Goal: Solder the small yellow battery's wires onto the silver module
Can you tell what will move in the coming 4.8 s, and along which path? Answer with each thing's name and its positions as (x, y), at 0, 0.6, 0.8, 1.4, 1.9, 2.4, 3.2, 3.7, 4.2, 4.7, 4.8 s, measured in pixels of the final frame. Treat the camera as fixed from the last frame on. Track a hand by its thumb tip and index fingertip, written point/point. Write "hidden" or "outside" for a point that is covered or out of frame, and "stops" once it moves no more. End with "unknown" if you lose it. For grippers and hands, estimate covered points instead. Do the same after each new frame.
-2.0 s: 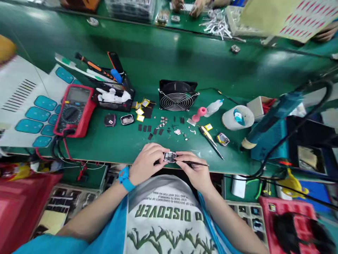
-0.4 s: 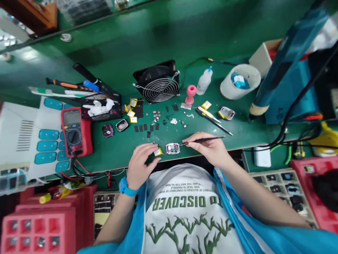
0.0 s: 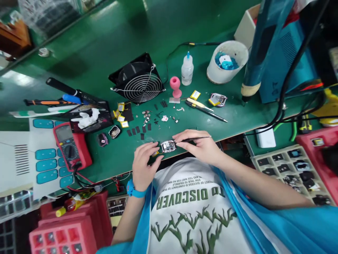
small yellow battery: (155, 153) (156, 152) (157, 152) (160, 148) (160, 148) (158, 150) (156, 152) (156, 152) (156, 152) (154, 152) hidden
black tweezers: (192, 139) (184, 147) (183, 147) (180, 149) (189, 137) (189, 152) (170, 99) (172, 101) (182, 133) (197, 131) (197, 131)
left hand: (161, 154)/(159, 149) (159, 146)/(161, 147) (167, 151)/(162, 143) (172, 156)/(168, 150) (171, 155)/(168, 149) (159, 148)/(161, 149) (155, 116)/(157, 111) (153, 115)/(161, 107) (160, 118)/(155, 127) (156, 151)/(156, 151) (155, 151)/(156, 152)
right hand: (177, 144)/(174, 144) (174, 148)/(171, 150) (174, 148)/(171, 150) (170, 149)/(167, 151) (173, 142)/(171, 143) (172, 154)/(167, 156) (160, 101)/(158, 103) (162, 100)/(160, 103) (184, 134)/(191, 133) (166, 156)/(163, 152) (168, 155)/(163, 151)

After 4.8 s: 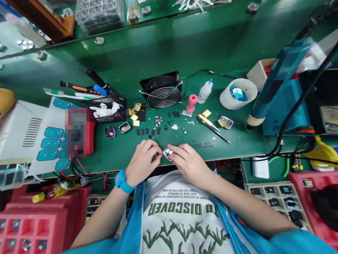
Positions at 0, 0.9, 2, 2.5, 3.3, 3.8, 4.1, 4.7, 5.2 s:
black tweezers: (202, 145) (201, 142) (195, 160) (196, 159) (195, 156) (194, 155) (193, 159) (194, 153) (194, 153)
left hand: (159, 154)/(160, 155) (158, 157)/(169, 148) (170, 160)/(164, 160) (170, 161)/(165, 161) (172, 160)/(167, 159) (171, 160)/(174, 154) stops
right hand: (172, 161)/(167, 156) (197, 147)/(197, 147) (180, 159)/(176, 160) (180, 160)/(178, 158) (180, 156)/(177, 156) (179, 155)/(176, 155) (178, 157)/(175, 156) (179, 153)/(177, 155) (179, 153)/(177, 154)

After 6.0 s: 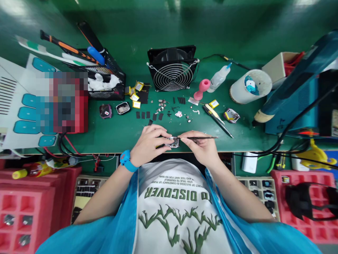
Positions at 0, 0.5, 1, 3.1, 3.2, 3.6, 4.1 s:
silver watch module: (174, 142) (173, 143) (173, 142) (153, 137) (153, 137) (153, 138) (150, 140)
black tweezers: (199, 138) (198, 134) (198, 133) hidden (187, 134) (195, 129) (195, 129)
left hand: (173, 147)/(173, 143) (171, 148)/(172, 143) (171, 148)/(172, 144) (150, 141)/(148, 139) (149, 141)/(148, 139) (149, 141)/(147, 140) (147, 143)/(145, 144)

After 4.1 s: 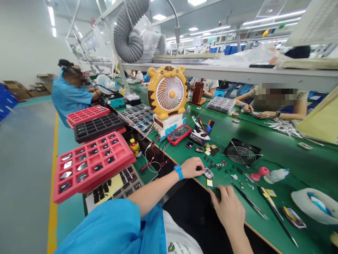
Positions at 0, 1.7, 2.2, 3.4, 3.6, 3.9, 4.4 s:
silver watch module: (208, 173) (204, 174) (212, 175) (218, 180) stops
small yellow battery: (210, 183) hidden (225, 181) (238, 183) stops
black tweezers: (250, 201) (250, 201) (250, 201) (280, 224) (280, 228) (234, 202) (227, 198)
left hand: (204, 173)/(202, 172) (202, 179)/(207, 171) (210, 176)/(215, 172) (213, 181)/(220, 176) (212, 178)/(216, 178) (212, 179)/(213, 179) (214, 176)/(217, 177)

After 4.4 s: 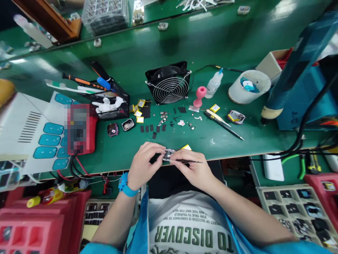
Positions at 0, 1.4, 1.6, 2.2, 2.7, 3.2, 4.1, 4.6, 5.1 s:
silver watch module: (170, 155) (169, 154) (169, 154) (168, 155) (170, 155) (170, 154) (177, 150) hidden hidden
black tweezers: (187, 161) (186, 163) (188, 164) (201, 162) (194, 158) (200, 150) (213, 139) stops
dark blue soldering iron: hidden hidden hidden hidden hidden hidden hidden (261, 126) (263, 145)
left hand: (162, 153)/(165, 154) (163, 159)/(167, 150) (163, 158)/(167, 150) (167, 160)/(171, 147) (170, 161)/(172, 154) (168, 161)/(172, 156) unknown
right hand: (172, 160)/(171, 163) (172, 162)/(170, 166) (174, 164)/(171, 167) (184, 160)/(181, 162) (179, 156)/(178, 156) (183, 150)/(180, 153) unknown

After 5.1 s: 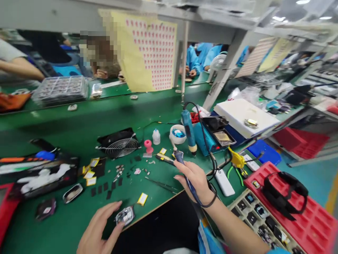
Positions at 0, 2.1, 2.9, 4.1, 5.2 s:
black tweezers: (162, 185) (103, 248) (108, 245) (106, 245) (109, 242)
dark blue soldering iron: (187, 178) (175, 212) (158, 220) (171, 213) (164, 216)
right hand: (176, 175)/(174, 164) (167, 222)/(165, 209) (143, 224)/(150, 219) (161, 223)/(156, 213) (150, 224)/(149, 217)

